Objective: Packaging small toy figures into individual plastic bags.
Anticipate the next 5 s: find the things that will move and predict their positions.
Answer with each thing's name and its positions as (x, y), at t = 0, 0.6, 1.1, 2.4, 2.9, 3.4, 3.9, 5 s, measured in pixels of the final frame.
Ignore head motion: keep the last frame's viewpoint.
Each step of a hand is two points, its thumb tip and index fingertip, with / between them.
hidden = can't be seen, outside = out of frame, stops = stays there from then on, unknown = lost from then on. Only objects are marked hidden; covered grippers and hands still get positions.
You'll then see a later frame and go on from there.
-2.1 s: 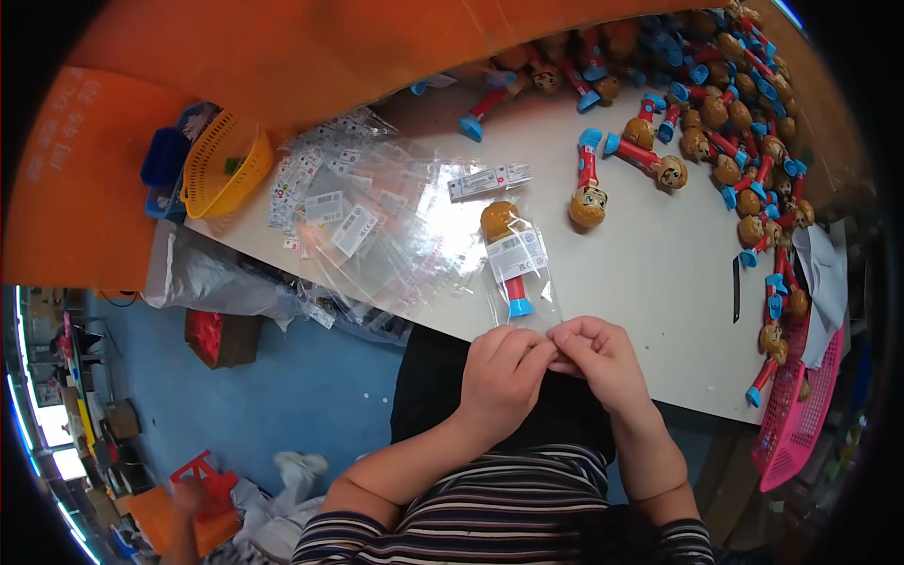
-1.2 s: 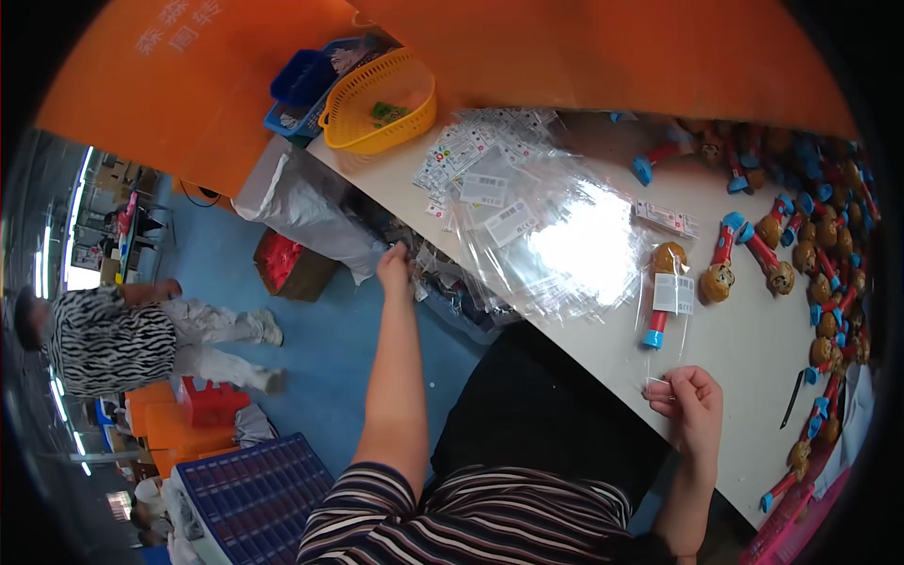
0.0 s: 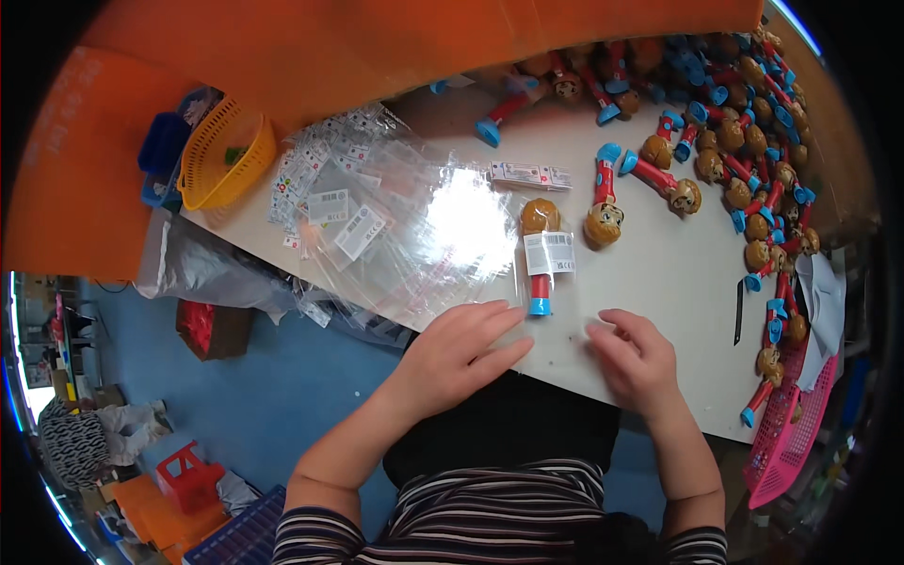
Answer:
toy figure in clear plastic bag: (542, 254) (540, 262) (550, 280) (566, 274) (561, 281) (258, 297) hidden hidden
clear plastic bag with barcode label: (359, 233) (359, 233) (359, 233) (359, 233) (359, 233) (359, 233) (367, 229) (432, 235)
left hand: (498, 352)/(520, 333) (510, 360)/(517, 349) (501, 358)/(506, 354) (539, 333)/(526, 314) (554, 327)/(519, 268) (264, 310)/(255, 310) (402, 274)/(392, 247) (477, 296)/(465, 261)
right hand: (601, 343)/(600, 326) (581, 355)/(586, 344) (584, 358)/(588, 351) (584, 340)/(591, 337) (597, 337)/(603, 340) (599, 328)/(602, 337) (595, 331)/(596, 341) (471, 258)/(479, 278)

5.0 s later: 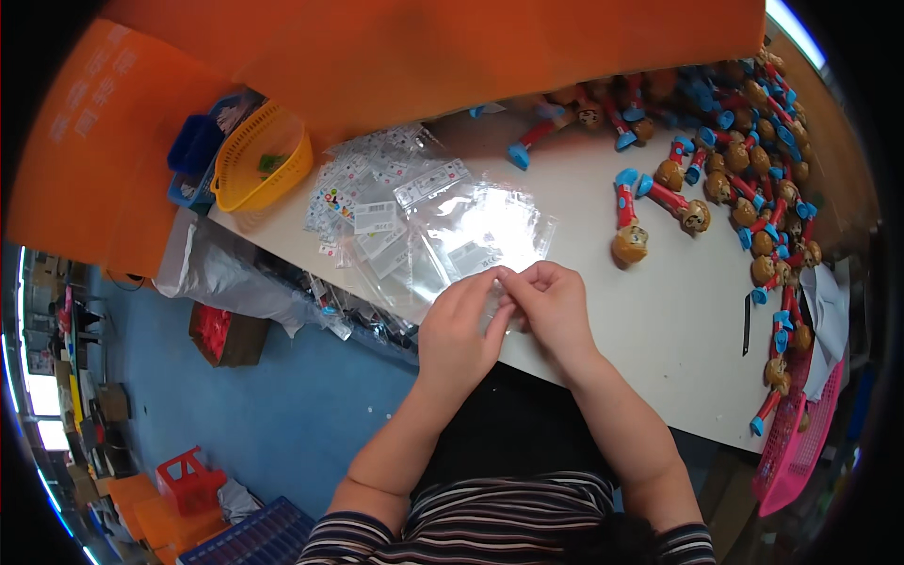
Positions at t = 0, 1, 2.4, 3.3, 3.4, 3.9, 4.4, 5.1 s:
red and blue toy figure with brown head: (627, 218) (603, 228) (583, 329) (585, 319) (583, 323) (572, 302) (511, 273) (530, 270)
clear plastic bag with barcode label: (466, 247) (508, 234) (525, 225) (521, 254) (521, 252) (533, 264) (523, 277) (537, 270)
left hand: (507, 305)/(498, 271) (505, 291)/(511, 278) (531, 279)/(525, 278) (568, 294)/(559, 298) (575, 295)/(567, 296) (564, 317)/(560, 315) (566, 339)/(561, 336) (565, 336)/(560, 331)
right hand: (502, 270)/(507, 289) (632, 225)/(629, 215) (607, 361)/(611, 339) (600, 342)/(608, 321) (592, 346)/(597, 332) (597, 350)/(611, 321) (568, 318)/(580, 274) (579, 338)/(587, 331)

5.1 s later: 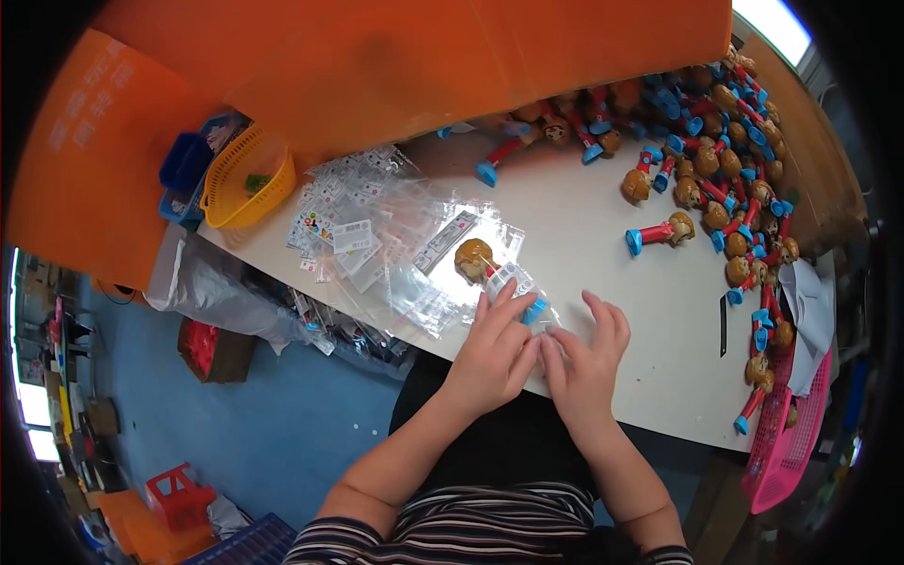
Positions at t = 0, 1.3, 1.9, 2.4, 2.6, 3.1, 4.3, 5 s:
red and blue toy figure with brown head: (499, 281) (487, 282) (487, 284) (499, 282) (497, 281) (498, 274) (511, 281) (524, 297)
clear plastic bag with barcode label: (506, 281) (490, 280) (490, 285) (500, 282) (498, 281) (501, 273) (511, 282) (524, 299)
left hand: (535, 343)/(529, 339) (494, 360)/(493, 352) (532, 368)/(534, 356) (515, 375)/(512, 361) (527, 376)/(529, 361) (479, 372)/(472, 366) (488, 383)/(508, 340) (483, 366)/(487, 358)
right hand: (549, 345)/(556, 338) (536, 339)/(539, 327) (538, 342)/(541, 328) (541, 336)/(547, 333) (539, 338)/(543, 334) (551, 325)/(570, 331) (551, 365)/(542, 355) (564, 360)/(564, 351)

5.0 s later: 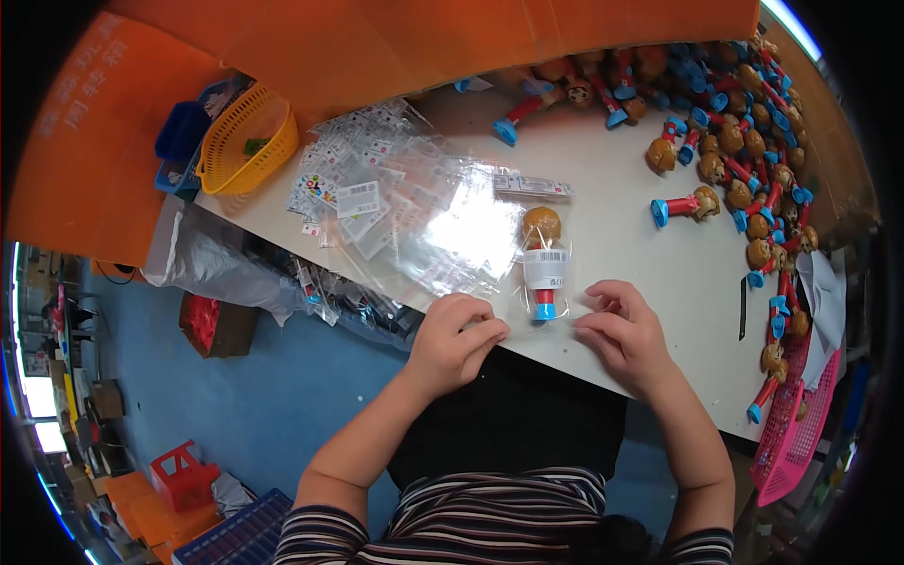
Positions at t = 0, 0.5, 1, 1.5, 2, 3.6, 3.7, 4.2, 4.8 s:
red and blue toy figure with brown head: (544, 266) (548, 269) (544, 289) (284, 328) hidden hidden hidden hidden hidden
clear plastic bag with barcode label: (544, 267) (550, 270) (544, 288) (281, 325) hidden hidden hidden hidden hidden
clear plastic bag with barcode label: (357, 199) (357, 199) (357, 199) (357, 199) (363, 200) (425, 192) (404, 213) (472, 246) (501, 230)
left hand: (498, 339)/(503, 330) (508, 328)/(505, 320) (530, 331)/(520, 305) (278, 345)/(273, 345) (387, 250)/(378, 228) (483, 282)/(487, 275) (476, 284)/(480, 279) (484, 295)/(478, 283) (504, 291)/(504, 281)
right hand: (584, 334)/(586, 325) (582, 336)/(587, 326) (584, 347)/(587, 322) (566, 353)/(561, 342) (560, 336)/(559, 336) (518, 245)/(540, 258) (517, 251)/(539, 263) (539, 298)/(549, 302) (665, 212)/(683, 211)

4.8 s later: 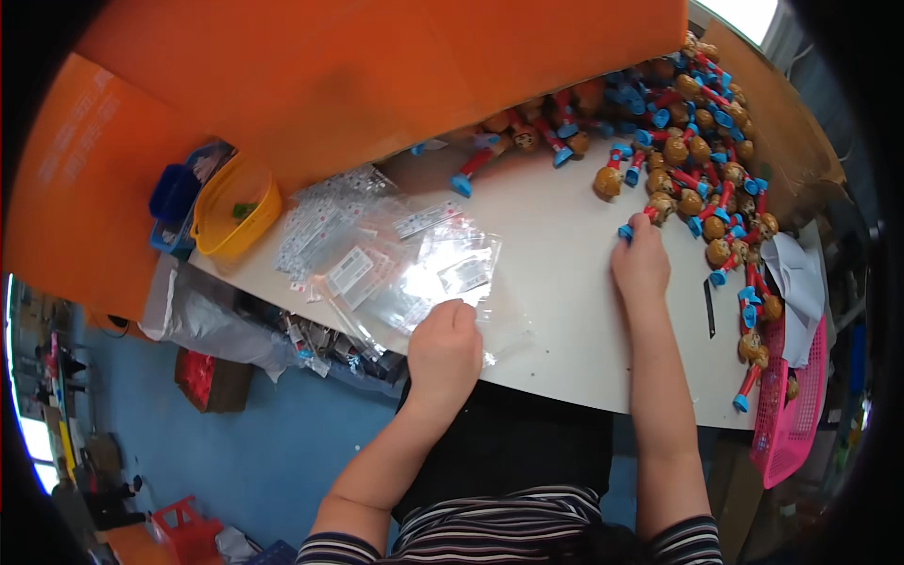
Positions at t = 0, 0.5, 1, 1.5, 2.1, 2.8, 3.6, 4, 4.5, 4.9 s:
red and blue toy figure with brown head: (648, 216) (561, 333) (552, 346) (537, 345) (535, 338) (509, 329) (480, 317) (477, 314) stops
clear plastic bag with barcode label: (463, 274) (477, 276) (485, 285) (496, 296) (494, 302) (485, 310) (481, 318) (477, 314) (482, 309) (480, 304)
left hand: (472, 328)/(471, 319) (484, 325)/(482, 319) (513, 333)/(511, 326) (526, 349)/(527, 337) (529, 352)/(528, 345) (525, 364)/(524, 353) (518, 379)/(514, 371) (496, 387)/(494, 378) (527, 393)/(531, 378) (514, 392)/(511, 385)
right hand: (618, 234)/(636, 230) (590, 363)/(596, 357) (568, 374)/(573, 359) (562, 350)/(550, 355) (556, 375)/(567, 358) (541, 372)/(560, 343) (521, 363)/(532, 349) (534, 365)/(536, 358) (541, 364)/(532, 347) (541, 356)/(538, 340)

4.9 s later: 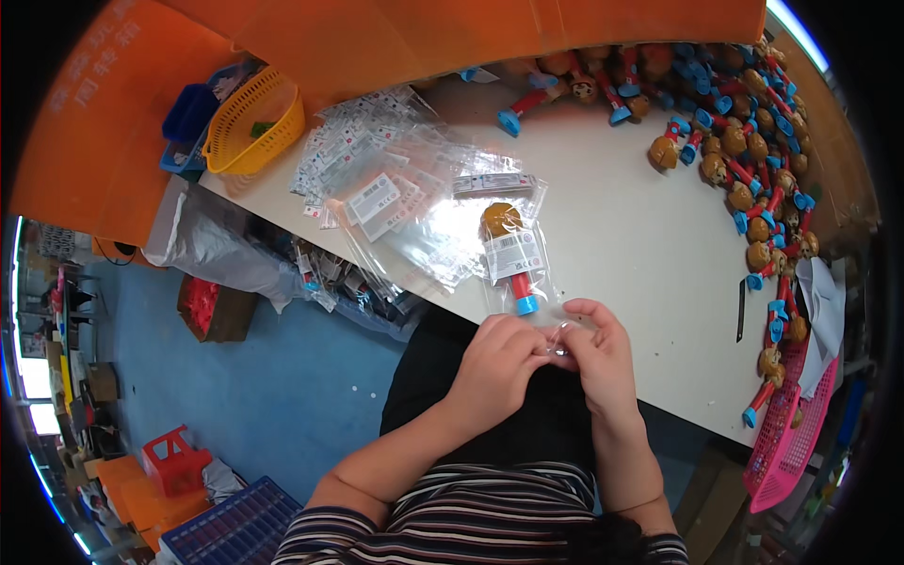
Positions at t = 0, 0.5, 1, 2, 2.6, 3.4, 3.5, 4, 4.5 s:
red and blue toy figure with brown head: (513, 257) (532, 247) (527, 252) (545, 270) (547, 275) (549, 281) (551, 282) (542, 290) (278, 298)
clear plastic bag with barcode label: (513, 254) (533, 243) (528, 249) (545, 269) (547, 275) (548, 279) (550, 281) (540, 289) (275, 296)
left hand: (537, 357)/(536, 349) (245, 229)/(256, 227) (257, 102)/(249, 100) (502, 348)/(499, 341) (508, 337)/(503, 327) (517, 330)/(503, 309) (521, 333)/(505, 308) (524, 334)/(512, 316) (277, 331)/(277, 316)
right hand: (571, 322)/(569, 304) (580, 316)/(576, 303) (578, 324)/(576, 309) (581, 338)/(582, 328) (585, 345)/(588, 342) (587, 322)/(582, 321) (588, 325)/(584, 317) (577, 338)/(577, 313) (616, 336)/(610, 321)

